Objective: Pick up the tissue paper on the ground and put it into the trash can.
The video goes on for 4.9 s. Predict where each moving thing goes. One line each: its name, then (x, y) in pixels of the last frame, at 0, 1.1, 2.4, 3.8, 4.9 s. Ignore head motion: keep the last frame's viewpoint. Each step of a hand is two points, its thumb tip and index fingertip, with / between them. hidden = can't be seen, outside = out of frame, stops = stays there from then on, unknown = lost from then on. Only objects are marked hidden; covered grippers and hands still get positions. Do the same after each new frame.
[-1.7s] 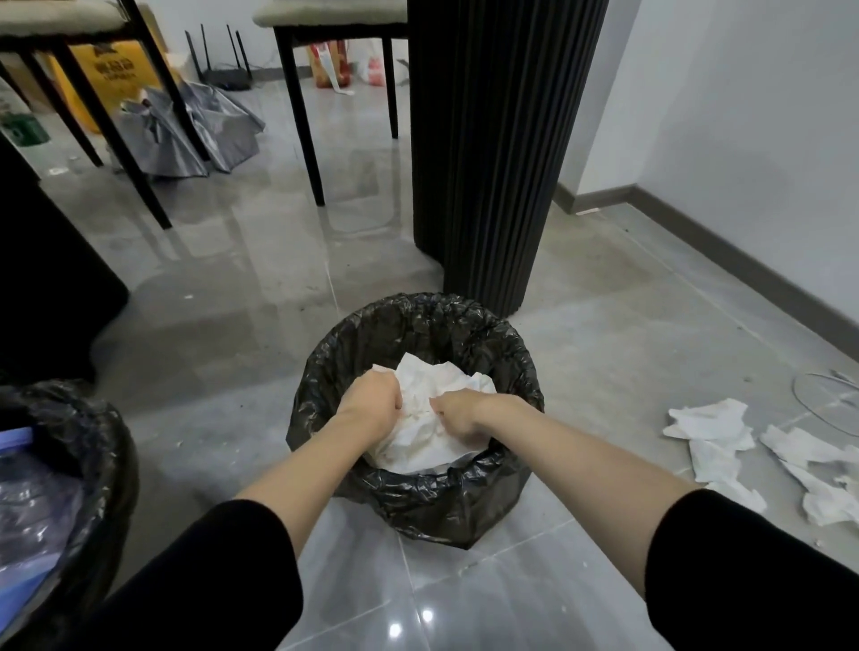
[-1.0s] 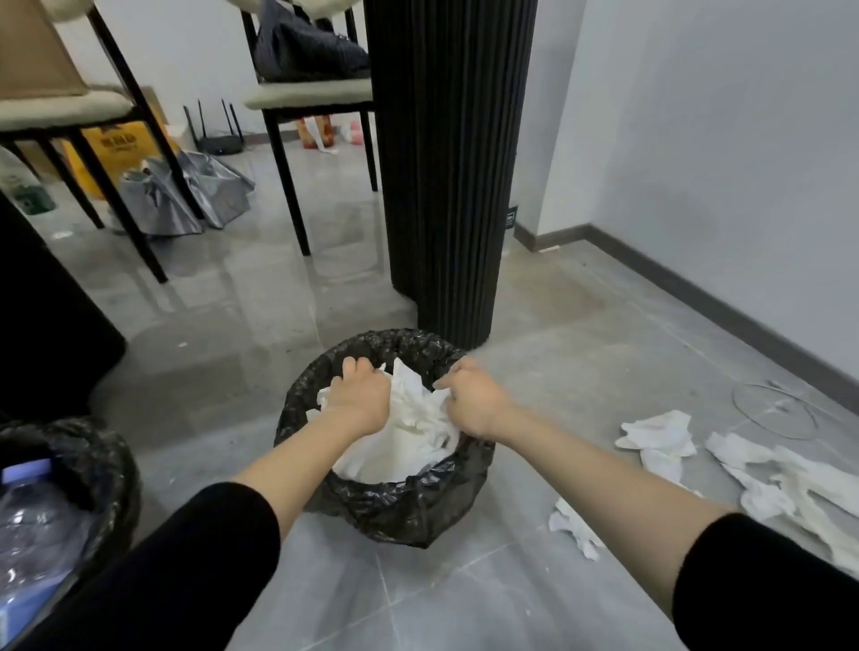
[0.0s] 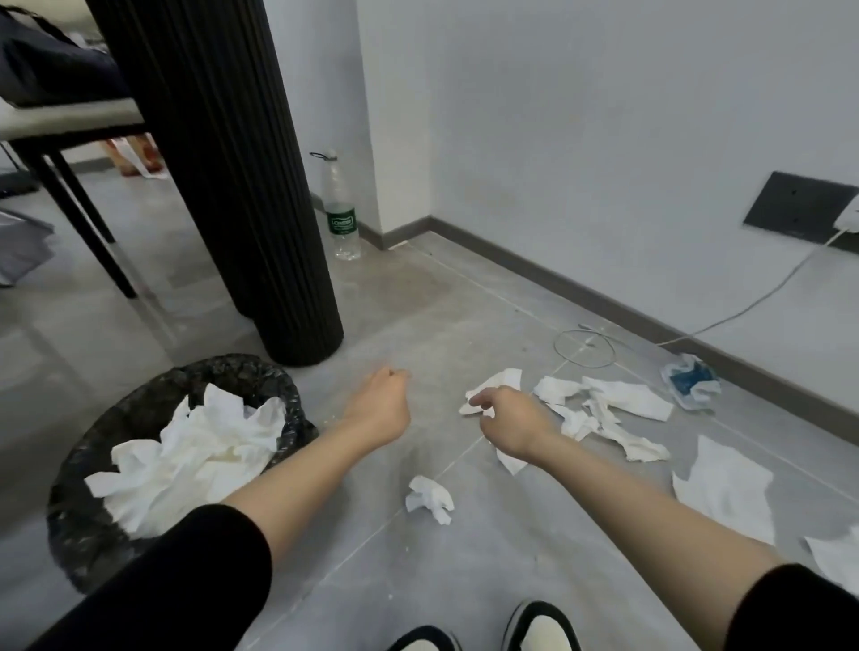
small crumpled white tissue: (429, 498) (445, 507) (424, 411) hidden hidden
small crumpled white tissue: (511, 462) (511, 462) (452, 417) hidden hidden
crumpled white tissue: (504, 423) (504, 423) (504, 423) (504, 423) (492, 443)
left hand: (391, 393)/(405, 368) (441, 506)/(452, 487) (421, 410)/(426, 405) (318, 355)/(317, 323) (457, 468)/(455, 435)
right hand: (491, 413)/(472, 396) (518, 470)/(514, 429) (449, 421)/(454, 405) (384, 380)/(378, 361) (504, 471)/(495, 451)

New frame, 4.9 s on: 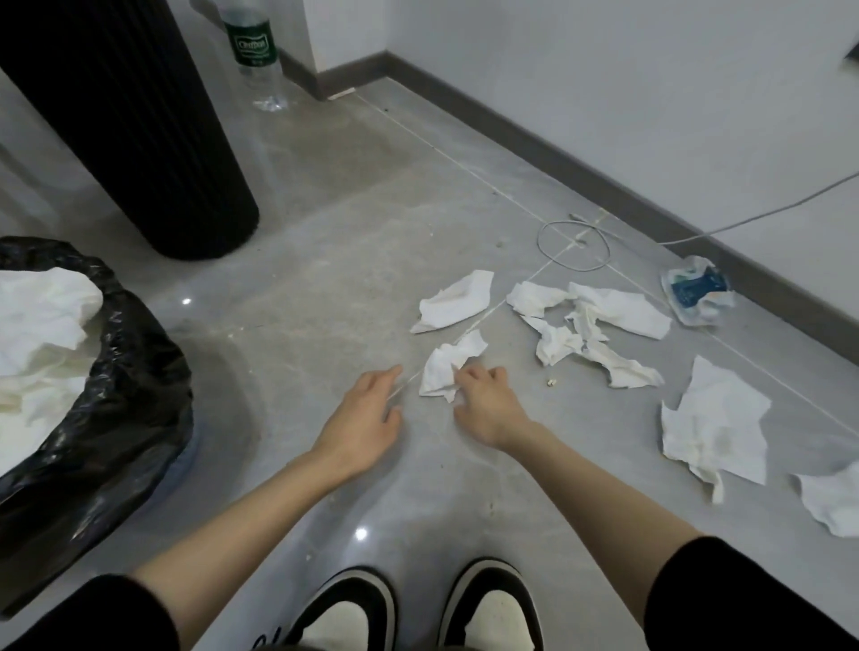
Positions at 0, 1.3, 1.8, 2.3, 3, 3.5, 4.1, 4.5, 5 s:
trash can with black liner: (74, 409) (74, 409) (74, 409) (74, 409) outside (52, 376) (272, 325) (226, 350) (226, 350)
crumpled white tissue: (450, 364) (436, 422) (282, 319) outside hidden hidden hidden hidden hidden
crumpled white tissue: (554, 342) (482, 378) (342, 292) (128, 261) hidden hidden hidden hidden hidden
left hand: (399, 403)/(400, 359) (433, 414)/(439, 401) (280, 320)/(284, 294) outside (59, 369)/(81, 322) (159, 321)/(181, 287) (311, 284)/(334, 220) (279, 342)/(280, 286) (276, 374)/(287, 322)
right hand: (463, 401)/(453, 375) (485, 380)/(487, 369) (336, 292)/(340, 286) (127, 255)/(133, 246) (102, 375)/(117, 379) (267, 392)/(222, 391) (415, 341)/(366, 321) (323, 341)/(304, 271) (322, 371)/(314, 336)

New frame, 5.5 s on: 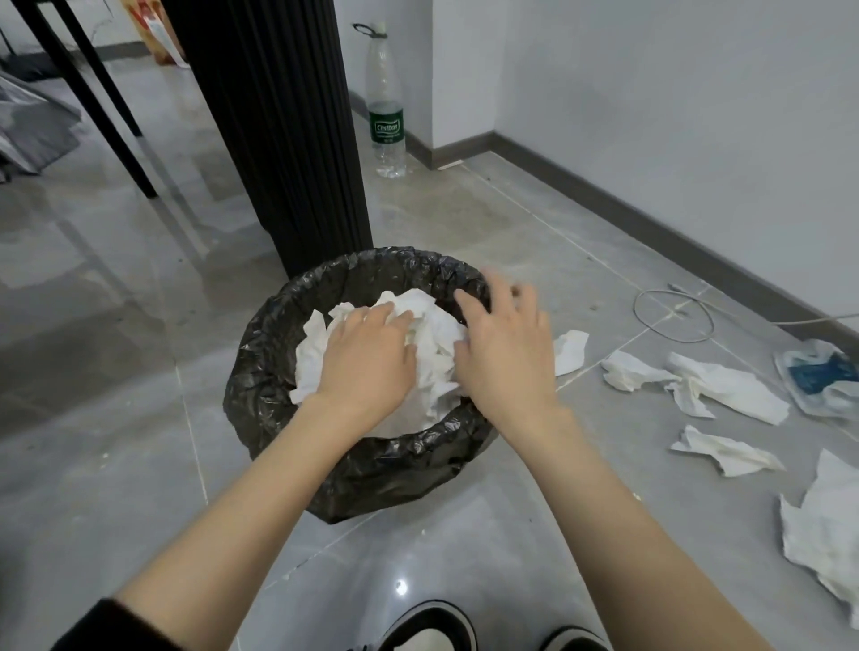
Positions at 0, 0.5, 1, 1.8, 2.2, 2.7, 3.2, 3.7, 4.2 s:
trash can with black liner: (365, 380) (364, 370) (367, 295) (366, 303) stops
long twisted white tissue: (727, 451) (727, 451) (727, 451) (727, 451) (689, 449) (626, 458) (588, 430) (549, 397) (551, 384)
left hand: (414, 337)/(413, 301) (500, 406)/(484, 372) (383, 338)/(417, 301) (548, 389)/(566, 356) (572, 386)/(587, 357) (622, 422)/(626, 387) (605, 413)/(611, 404) (559, 378)/(561, 371) (558, 360)/(558, 354)
right hand: (466, 337)/(461, 281) (493, 319)/(484, 298) (466, 318)/(455, 287) (686, 429)/(680, 403) (729, 471)/(716, 437) (664, 452)/(677, 437) (624, 418)/(638, 394) (618, 388)/(619, 365) (613, 367)/(613, 374)

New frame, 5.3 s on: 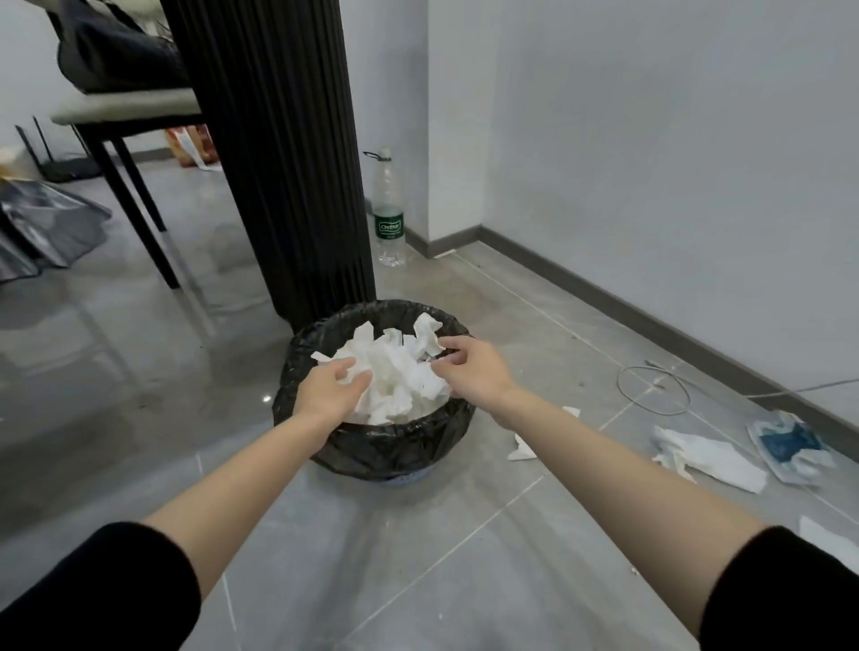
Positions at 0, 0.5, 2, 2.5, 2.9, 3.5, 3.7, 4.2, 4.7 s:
wrinkled white tissue wad: hidden hidden (782, 642) (714, 567) (710, 549) (676, 540) (649, 530) (649, 526) (572, 410)
flat rectangular white tissue: (831, 541) (831, 541) (831, 541) (831, 541) outside (756, 631) (747, 631) (716, 597) (628, 404)
left hand: (368, 368)/(354, 357) (488, 363)/(486, 338) (688, 528)/(695, 509) (724, 576)/(737, 534) (701, 549)/(733, 536) (663, 541)/(694, 526) (644, 537)/(660, 516) (640, 528)/(660, 512) (571, 409)/(573, 391)
right hand: (437, 362)/(434, 341) (572, 395)/(559, 380) (789, 647)/(785, 639) (731, 562)/(730, 563) (810, 616)/(815, 589) (725, 614)/(703, 599) (702, 626)/(728, 565) (707, 601)/(707, 596) (615, 419)/(612, 418)

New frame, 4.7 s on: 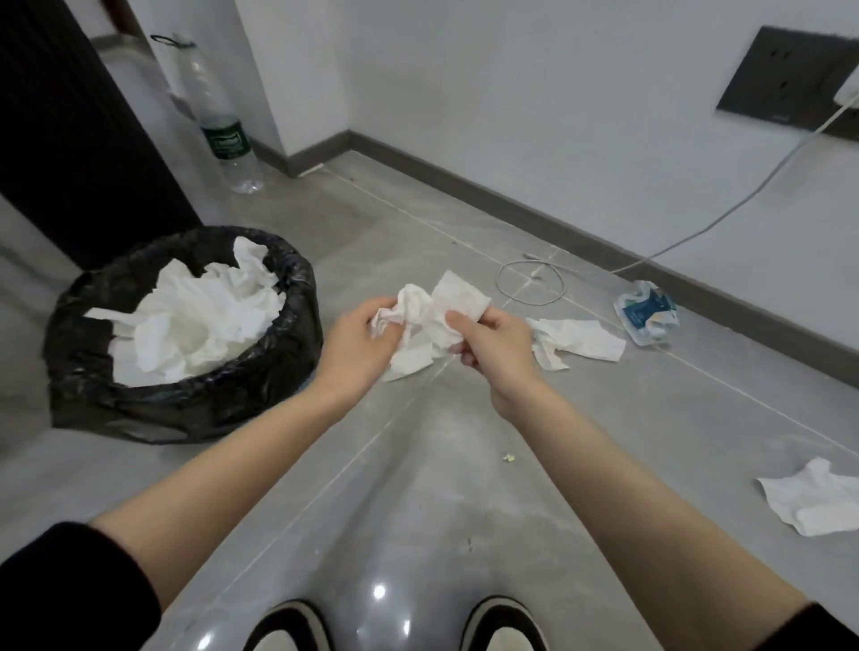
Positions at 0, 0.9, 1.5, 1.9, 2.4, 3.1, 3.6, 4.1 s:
tapered folded white tissue: (423, 347) (423, 347) (423, 347) (423, 347) (423, 347) (424, 342) (439, 403) (435, 420)
small twisted white tissue: (545, 348) (545, 348) (545, 348) (545, 348) (545, 348) (508, 349) (477, 444) (474, 449)
left hand: (400, 318)/(405, 297) (194, 339)/(201, 347) (246, 317)/(237, 251) (357, 325)/(368, 275) (413, 374)/(423, 346) (404, 389)/(399, 394) (426, 423)/(425, 396) (415, 436)/(429, 417)
right hand: (449, 319)/(446, 318) (265, 333)/(239, 317) (346, 298)/(318, 277) (459, 348)/(445, 328) (525, 369)/(519, 350) (523, 365)/(516, 370) (484, 441)/(487, 406) (484, 451)/(475, 438)

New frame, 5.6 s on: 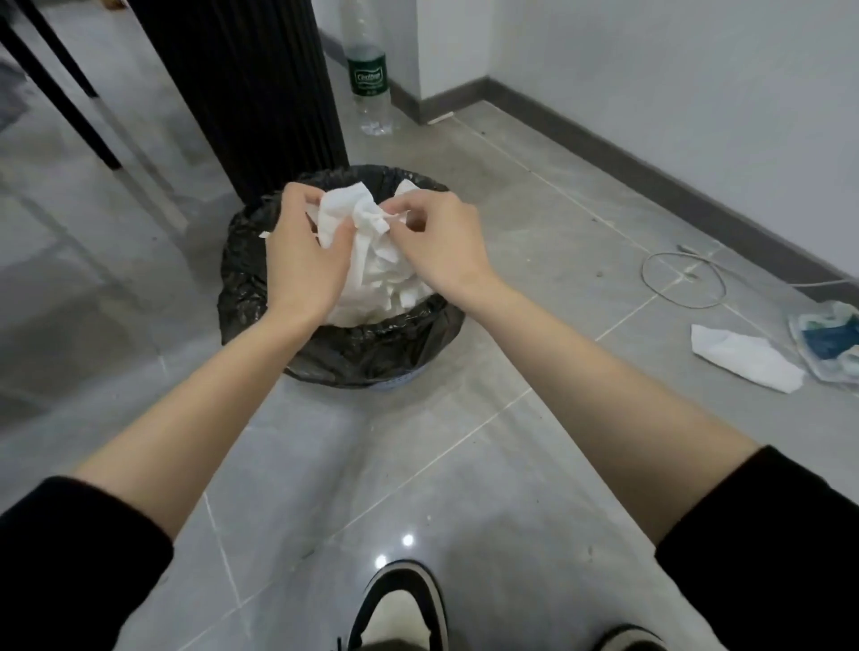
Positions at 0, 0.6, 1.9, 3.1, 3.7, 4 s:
flat folded white tissue: (748, 357) (748, 357) (748, 357) (748, 357) (682, 401) (699, 371)
left hand: (350, 213)/(329, 200) (345, 313)/(335, 310) (625, 279)/(640, 248) (689, 375)/(696, 350) (688, 383)/(694, 391) (695, 354)/(705, 370)
right hand: (387, 217)/(375, 212) (386, 309)/(383, 300) (708, 334)/(691, 305) (778, 415)/(763, 397) (766, 410)/(736, 399) (853, 382)/(842, 349)

